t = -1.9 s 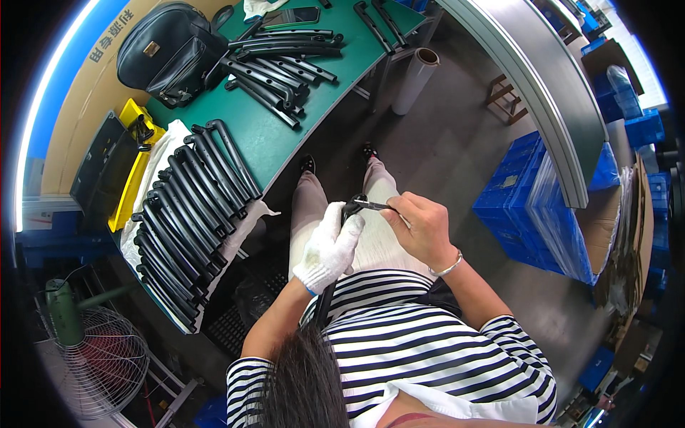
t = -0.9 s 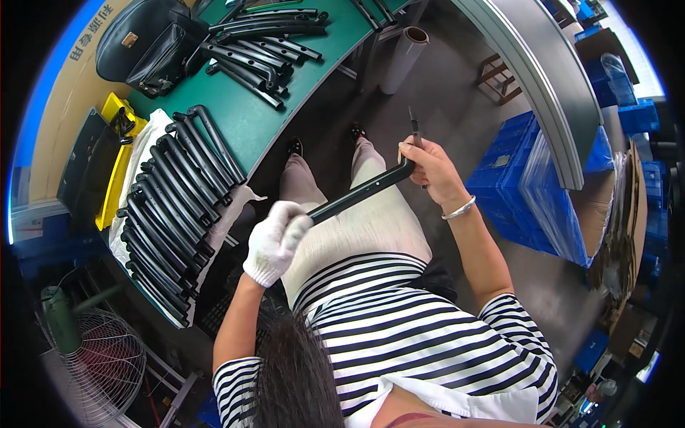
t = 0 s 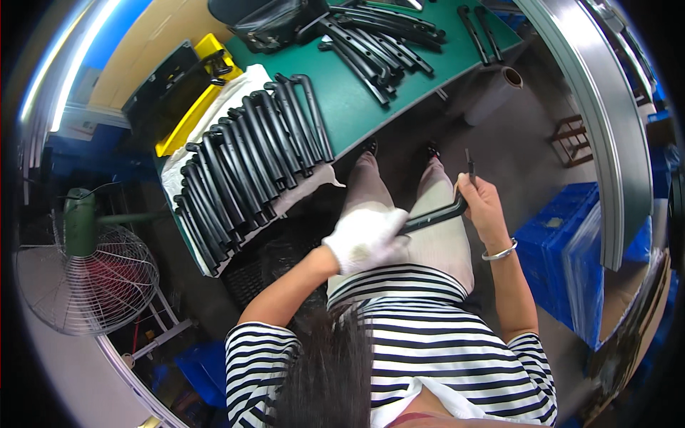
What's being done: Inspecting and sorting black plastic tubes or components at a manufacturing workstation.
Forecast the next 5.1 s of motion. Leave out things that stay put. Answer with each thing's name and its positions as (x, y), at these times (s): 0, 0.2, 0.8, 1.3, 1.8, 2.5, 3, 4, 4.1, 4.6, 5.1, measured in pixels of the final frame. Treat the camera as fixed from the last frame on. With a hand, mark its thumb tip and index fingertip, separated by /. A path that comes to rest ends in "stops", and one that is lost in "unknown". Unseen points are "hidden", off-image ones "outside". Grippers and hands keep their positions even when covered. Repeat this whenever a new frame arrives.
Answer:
small trimming knife: (472, 177) (479, 163) (479, 182) (476, 196) (475, 206) (477, 170) (475, 195) (493, 182) (500, 188) (465, 184) (508, 176)
black bent plastic tube: (409, 226) (399, 203) (327, 117) hidden hidden (325, 111) stops
black bent plastic tube: (359, 52) (359, 52) (359, 52) (359, 52) (365, 61) (446, 223) (422, 235) (436, 248) (433, 238) (445, 220) (466, 205)
left hand: (405, 239)/(401, 221) (406, 217)/(390, 204) (330, 97)/(314, 103) (359, 63)/(333, 60) (351, 35)/(349, 48) (407, 211)/(415, 183) (432, 209)/(429, 226) (435, 238)/(427, 248) (435, 221)/(427, 232) (456, 218)/(440, 200) (377, 182)/(382, 201)
right hand: (461, 175)/(458, 196) (469, 155)/(455, 176) (469, 183)/(462, 198) (469, 192)/(462, 205) (467, 206)/(461, 217) (472, 179)/(446, 184) (474, 199)/(479, 196) (494, 185)/(496, 192) (493, 187)/(493, 191) (452, 180)/(460, 188) (496, 171)/(490, 191)

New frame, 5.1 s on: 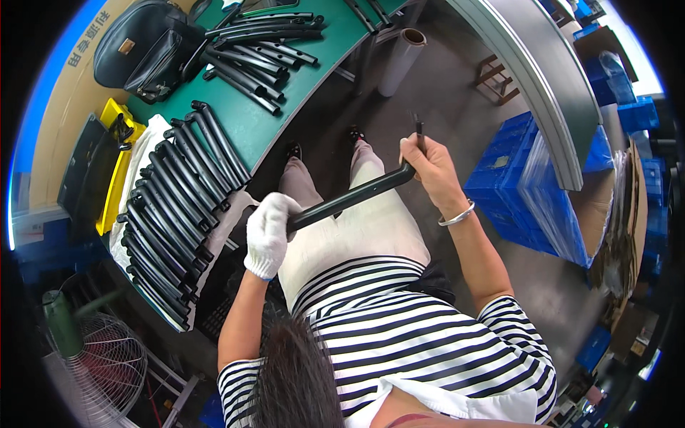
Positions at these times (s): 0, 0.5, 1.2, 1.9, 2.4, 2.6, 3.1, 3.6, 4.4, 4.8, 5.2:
small trimming knife: (420, 139) (410, 137) (383, 144) (401, 158) (403, 159) (408, 160) (411, 164) (406, 169) (382, 110) (369, 165) (373, 163)
black bent plastic tube: (348, 199) (338, 200) (233, 156) (234, 133) stops
black bent plastic tube: (244, 76) (244, 76) (244, 76) (244, 76) (244, 76) (244, 76) (236, 71) (229, 89) (344, 177) (319, 248) (321, 261)
left hand: (281, 195)/(297, 211) (270, 206)/(277, 205) (256, 180)/(238, 182) (214, 146)/(192, 152) (209, 127)/(191, 141) (207, 124)/(187, 135) (251, 74)/(242, 88) (239, 83)/(240, 99) (339, 214)/(325, 202) (357, 187)/(366, 211) (353, 203)/(351, 208)
right hand: (404, 139)/(406, 161) (398, 147)/(390, 160) (378, 142)/(373, 157) (396, 159)/(396, 169) (399, 160)/(399, 170) (404, 162)/(403, 171) (407, 166)/(405, 176) (402, 170)/(401, 180) (363, 112)/(354, 124) (354, 178)/(338, 179) (350, 177)/(345, 175)

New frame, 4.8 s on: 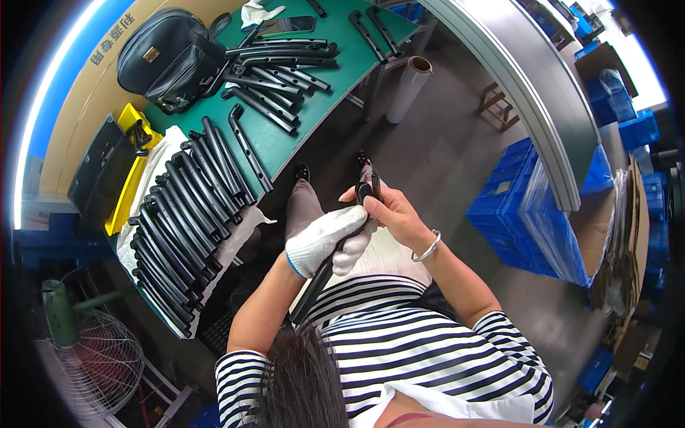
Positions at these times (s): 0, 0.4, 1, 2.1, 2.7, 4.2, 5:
small trimming knife: (376, 187) (379, 186) (378, 207) (374, 201) (409, 165) (389, 164) (384, 173)
black bent plastic tube: (327, 262) (328, 275) (328, 275) (321, 270) (343, 220) (347, 230) (236, 148)
left hand: (364, 207)/(372, 230) (360, 222)/(357, 228) (355, 222)/(347, 216) (374, 223)/(364, 236) (282, 217)/(293, 221) (348, 247)/(340, 228) (243, 137)/(230, 151)
right hand: (362, 199)/(347, 199) (358, 198)/(354, 196) (381, 211)/(387, 207) (360, 218)/(362, 203) (397, 173)/(399, 186) (385, 168)/(371, 191) (383, 174)/(372, 185)

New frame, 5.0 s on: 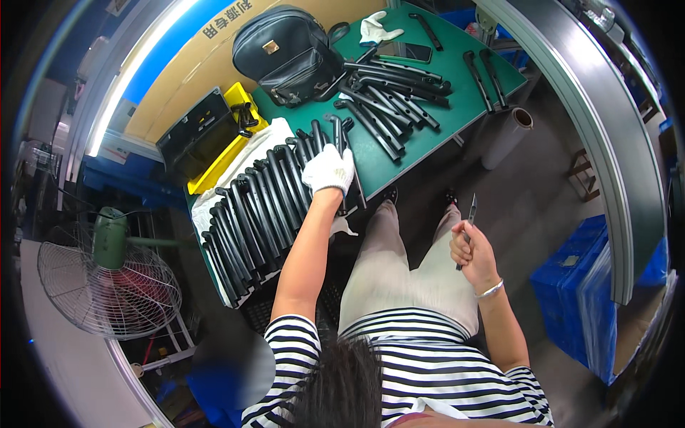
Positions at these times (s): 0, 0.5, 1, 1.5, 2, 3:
small trimming knife: (470, 223) (480, 239) (483, 242) (485, 228) (470, 232) (497, 240)
black bent plastic tube: (371, 128) (371, 128) (369, 132) (402, 202) (393, 292) (397, 303)
left hand: (349, 150)/(333, 158) (355, 148)/(347, 143) (375, 119)/(363, 128) (408, 209)/(400, 192) (426, 259)/(430, 272) (426, 273)/(427, 283)
right hand: (468, 223)/(456, 231) (478, 239)/(469, 247) (480, 242)/(473, 251) (467, 224)/(467, 217) (458, 233)/(444, 240) (488, 236)/(486, 242)

